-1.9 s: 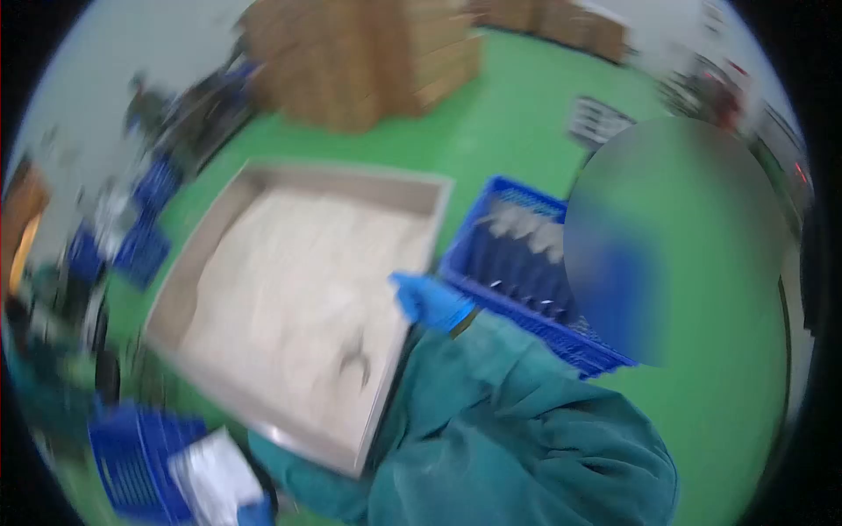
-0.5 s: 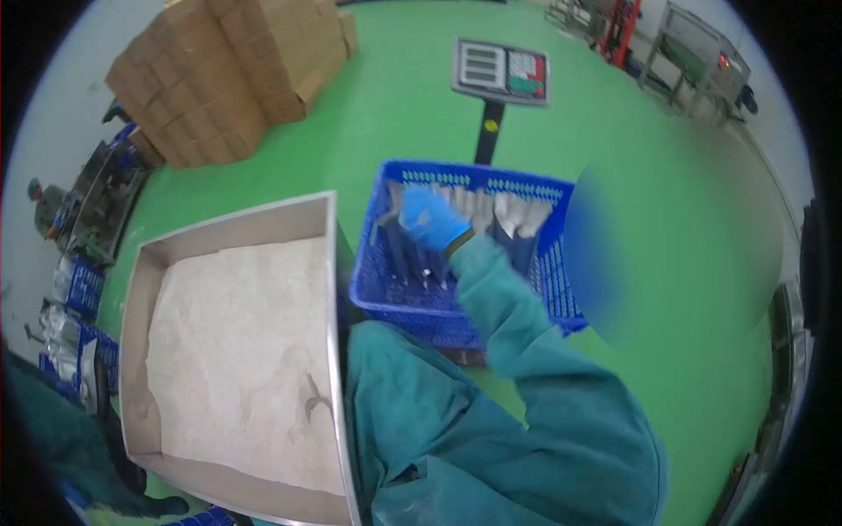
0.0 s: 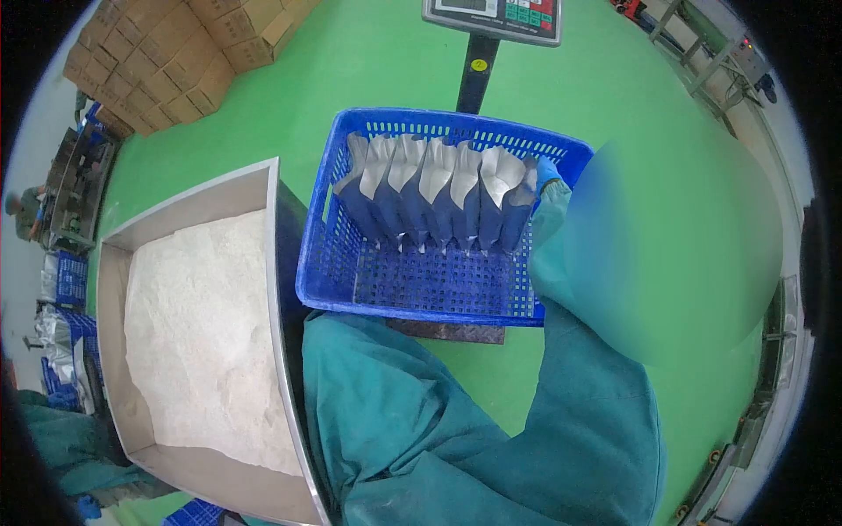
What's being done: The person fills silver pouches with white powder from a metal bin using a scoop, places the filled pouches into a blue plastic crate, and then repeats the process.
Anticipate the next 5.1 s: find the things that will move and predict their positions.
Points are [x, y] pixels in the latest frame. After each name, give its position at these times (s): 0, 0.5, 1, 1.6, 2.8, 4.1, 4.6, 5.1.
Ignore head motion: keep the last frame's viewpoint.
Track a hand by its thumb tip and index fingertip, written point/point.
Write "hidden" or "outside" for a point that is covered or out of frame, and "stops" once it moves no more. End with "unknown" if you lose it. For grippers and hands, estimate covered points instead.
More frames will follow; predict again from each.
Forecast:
metal scoop: [287, 389] [287, 389] [287, 389] [309, 397] [298, 406] [267, 389] [183, 370] [304, 384]
silver foil pouch: hidden [155, 516] [137, 445] [165, 455] [178, 446] [203, 441] [197, 441] [194, 442]
left hand: [208, 525]/outside outside [161, 489]/[157, 480] [184, 475]/[177, 470] [188, 458]/[180, 454] [187, 444]/[192, 444] stops
right hand: [531, 146]/[522, 150] [472, 117]/[473, 112] [210, 395]/[213, 374] [297, 399]/[288, 389] [280, 412]/[280, 405] [221, 401]/[222, 394] [157, 405]/[154, 397] [266, 401]/[266, 393]

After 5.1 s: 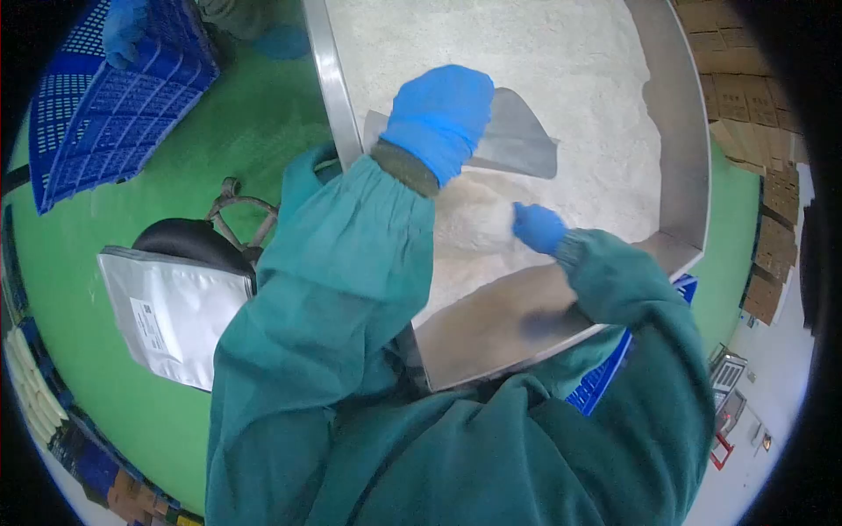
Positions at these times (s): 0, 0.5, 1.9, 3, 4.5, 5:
metal scoop: [482, 218] [535, 130] [492, 201] stops
silver foil pouch: [513, 138] [489, 171] [635, 441] [608, 399] stops
left hand: [483, 100]/[470, 98] [487, 106]/[476, 103] [705, 477]/[716, 464] [687, 335]/[674, 302] unknown
right hand: [517, 223]/[519, 213] [592, 161]/[597, 150] [661, 478]/[677, 447] [620, 396]/[620, 397] unknown

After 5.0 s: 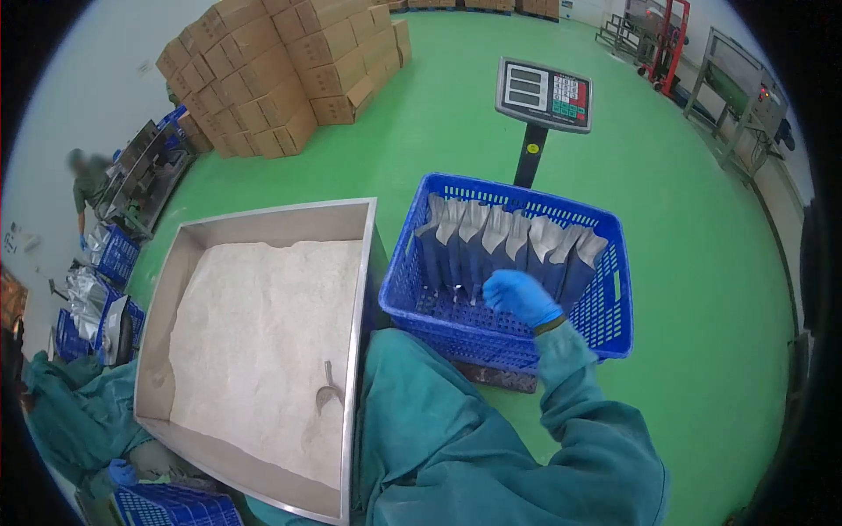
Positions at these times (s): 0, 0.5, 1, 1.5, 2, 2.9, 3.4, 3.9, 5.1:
metal scoop: [329, 394] [329, 394] [329, 394] [329, 394] [326, 402] [306, 404] [259, 410] [338, 423] [338, 420]
silver foil pouch: hidden hidden outside outside outside [171, 451] [253, 441] [230, 436] [224, 436]

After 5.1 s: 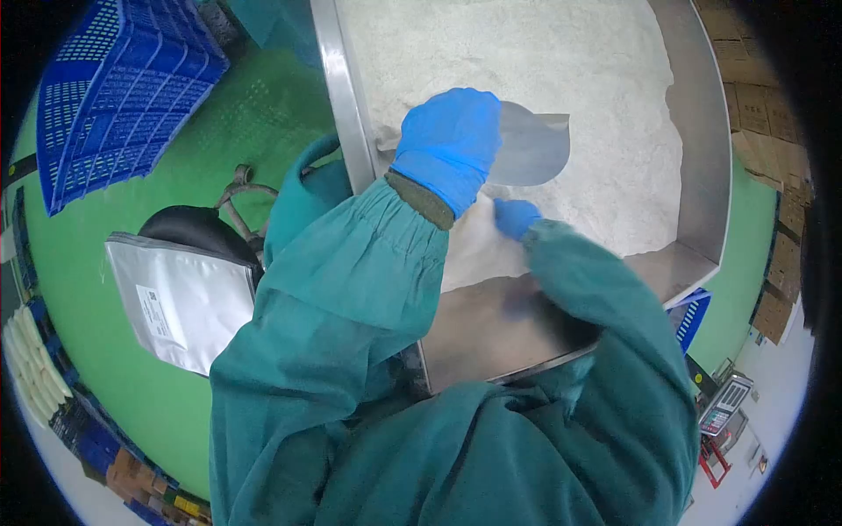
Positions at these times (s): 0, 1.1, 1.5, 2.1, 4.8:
metal scoop: [479, 210] [505, 186] stops
silver foil pouch: [526, 145] [515, 173] [596, 382] outside [660, 333]
left hand: [482, 121]/[474, 120] [458, 150]/[427, 139] [472, 414]/[464, 412] unknown
right hand: [502, 213]/[503, 207] [587, 140]/[590, 147] [638, 363]/[635, 360] [700, 507]/[716, 481] unknown

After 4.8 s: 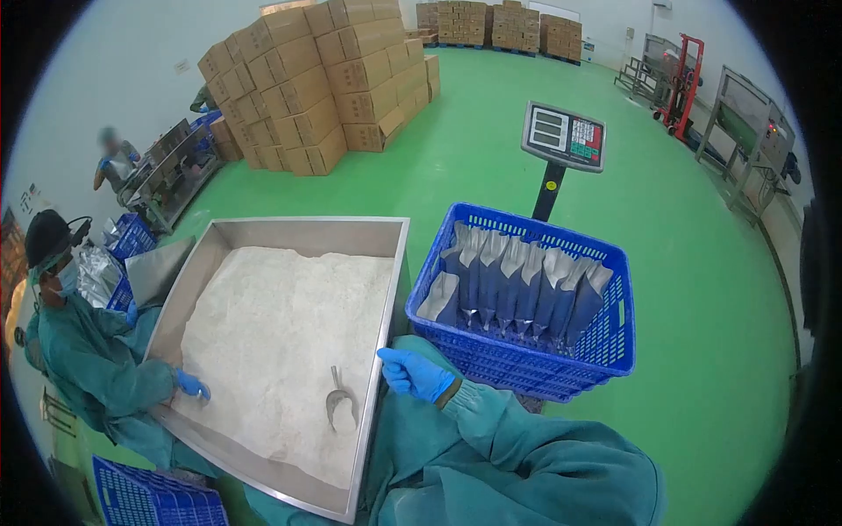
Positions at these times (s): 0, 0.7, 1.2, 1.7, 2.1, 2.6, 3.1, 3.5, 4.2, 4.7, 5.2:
metal scoop: [341, 401] [341, 401] [341, 401] [341, 401] [339, 396] [355, 353] [350, 403] [303, 378] [366, 418] [293, 382] [371, 406]
silver foil pouch: hidden hidden outside [187, 463] [228, 383] [241, 387] [240, 379] [291, 416] [257, 408] [277, 422] [255, 409]

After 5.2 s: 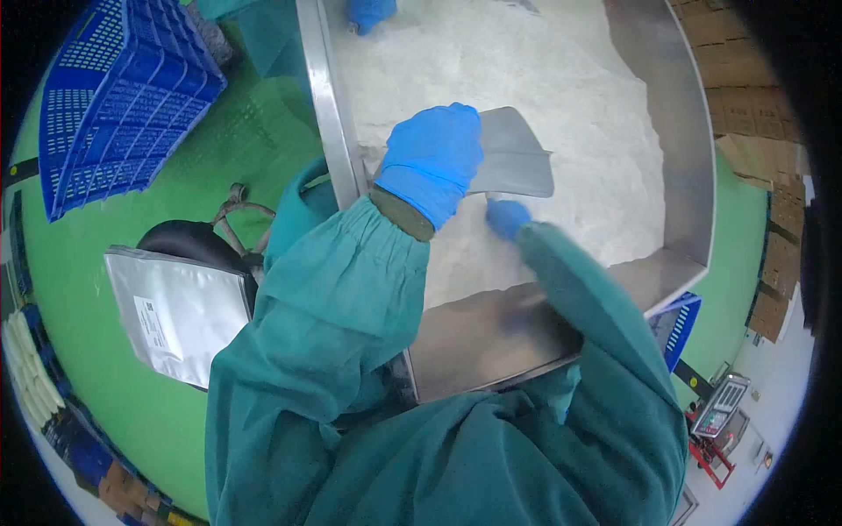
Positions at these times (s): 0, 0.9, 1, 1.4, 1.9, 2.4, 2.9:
metal scoop: [474, 210] [620, 186] [566, 196] [487, 202] stops
silver foil pouch: [508, 155] [504, 192] [513, 196] [656, 394] outside hidden [656, 403]
left hand: [469, 132]/[458, 133] [478, 140]/[467, 136] [479, 144]/[466, 141] [538, 317]/[490, 303] [627, 496]/[624, 492] unknown
right hand: [499, 219]/[503, 212] [652, 211]/[663, 204] [602, 206]/[618, 193] [668, 273]/[657, 295] [701, 459]/[709, 434] unknown

